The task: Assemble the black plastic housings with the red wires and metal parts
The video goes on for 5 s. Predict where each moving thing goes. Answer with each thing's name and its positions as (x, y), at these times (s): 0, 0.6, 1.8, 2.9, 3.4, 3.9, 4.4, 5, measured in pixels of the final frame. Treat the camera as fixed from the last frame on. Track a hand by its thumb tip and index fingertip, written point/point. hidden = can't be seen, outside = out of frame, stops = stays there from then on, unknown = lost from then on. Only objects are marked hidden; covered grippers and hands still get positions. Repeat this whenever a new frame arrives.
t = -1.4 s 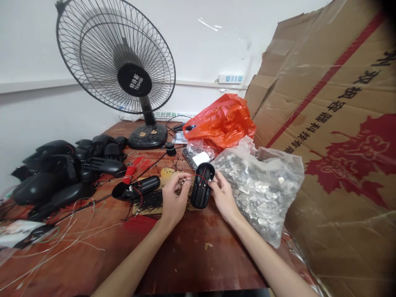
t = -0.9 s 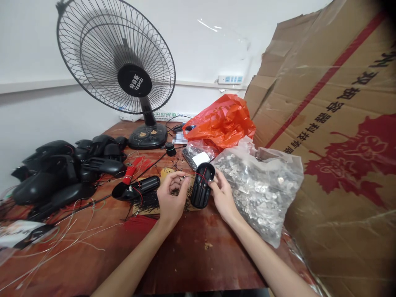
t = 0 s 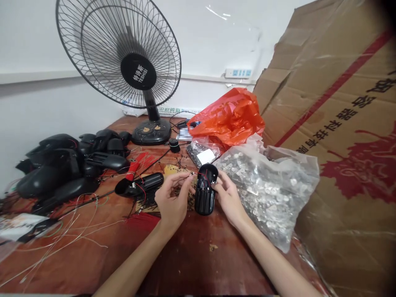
left hand: (191, 178)/(189, 175) (189, 173)/(186, 170) (212, 189)/(205, 174) (210, 188)/(203, 172) (210, 188)/(203, 174) (211, 189)/(205, 180) (211, 190)/(208, 181) (210, 189)/(208, 172)
right hand: (211, 183)/(209, 169) (213, 185)/(211, 166) (211, 184)/(213, 162) (210, 190)/(212, 165) (211, 189)/(211, 165) (212, 192)/(210, 164) (210, 192)/(210, 165) (209, 191)/(211, 164)

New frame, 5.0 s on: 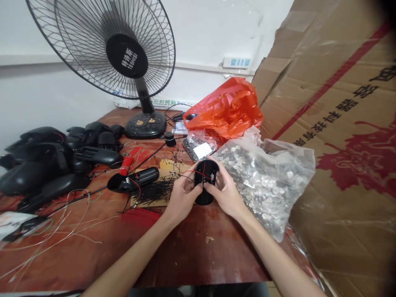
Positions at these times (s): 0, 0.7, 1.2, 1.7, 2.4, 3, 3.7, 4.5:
black plastic housing: (205, 181) (204, 181) (195, 172) (199, 164) (203, 172) (203, 172) (197, 165) (194, 179)
thin red wire with metal terminal: (197, 173) (197, 171) (190, 165) (193, 157) (196, 165) (197, 169) (195, 163) hidden
left hand: (206, 183)/(204, 166) (203, 180)/(200, 170) (201, 177)/(188, 161) (204, 175)/(202, 167) (200, 175)/(199, 178) (201, 179)/(198, 177) (198, 172)/(202, 171) (200, 190)/(210, 179)
right hand: (205, 185)/(207, 158) (206, 182)/(208, 157) (203, 179)/(200, 169) (205, 179)/(206, 163) (207, 175)/(207, 182) (207, 176)/(202, 178) (203, 179)/(201, 172) (211, 172)/(210, 164)

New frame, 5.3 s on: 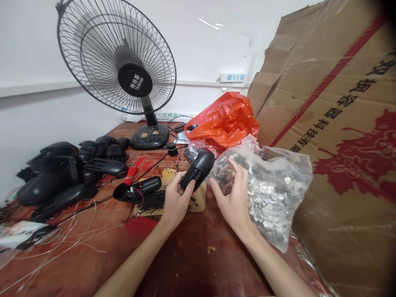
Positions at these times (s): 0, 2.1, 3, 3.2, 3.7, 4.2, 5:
black plastic housing: (197, 170) hidden (195, 199) stops
small metal contact plate: hidden hidden hidden (257, 140) (207, 157) (194, 174) (196, 177)
right hand: (214, 180)/(228, 160) (250, 153)/(247, 154) (255, 149)/(253, 151) (258, 139)/(257, 142) (212, 161)/(203, 153) (198, 174)/(192, 173) (201, 182)/(195, 181)

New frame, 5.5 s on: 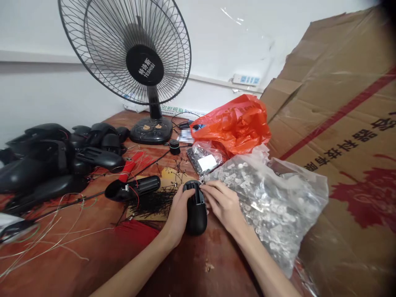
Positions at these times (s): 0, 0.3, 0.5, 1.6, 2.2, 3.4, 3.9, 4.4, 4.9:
black plastic housing: (196, 209) (195, 209) (195, 208) (203, 214) (203, 215) stops
left hand: (195, 190)/(196, 187) (198, 186)/(200, 186) (198, 186)/(198, 186) (208, 202)/(208, 189) (206, 202)/(208, 190) (198, 187)/(205, 185) (197, 189)/(205, 184) (197, 190)/(206, 188) (197, 189)/(206, 189)
right hand: (207, 193)/(199, 188) (207, 196)/(197, 193) (204, 199)/(196, 195) (209, 193)/(203, 188) (208, 191)/(205, 189) (204, 188)/(193, 181) (204, 189)/(195, 180) stops

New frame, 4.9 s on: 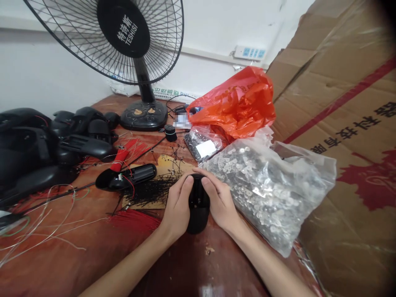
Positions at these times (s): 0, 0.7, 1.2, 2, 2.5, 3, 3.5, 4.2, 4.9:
left hand: (193, 177)/(204, 176) (195, 175)/(204, 174) (196, 180)/(205, 174) (197, 180)/(205, 178) (196, 180)/(205, 175) (201, 189)/(204, 178) (207, 193)/(207, 185) (209, 196)/(206, 188) (216, 197)/(214, 196)
right hand: (204, 179)/(194, 169) (204, 177)/(193, 169) (204, 180)/(193, 171) (203, 183)/(194, 170) (204, 184)/(195, 171) (208, 186)/(195, 170) (210, 193)/(194, 177) (213, 196)/(199, 180) (222, 192)/(204, 175)

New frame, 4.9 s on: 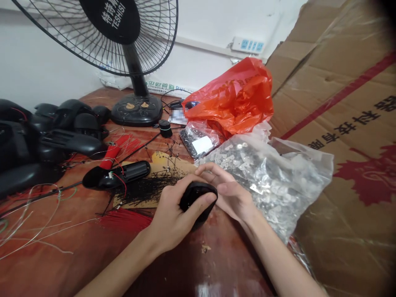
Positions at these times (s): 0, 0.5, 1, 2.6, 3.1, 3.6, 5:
black plastic housing: (199, 203) (202, 218) (201, 251) (201, 249) (199, 223) (198, 203) (168, 189)
left hand: (212, 196)/(210, 194) (227, 219)/(225, 210) (233, 228)/(233, 214) unknown
right hand: (218, 190)/(200, 173) (224, 212)/(219, 208) (227, 228)/(222, 225) (216, 217)/(215, 216) (213, 182)/(212, 184) (215, 186)/(212, 185) (202, 176)/(202, 193)

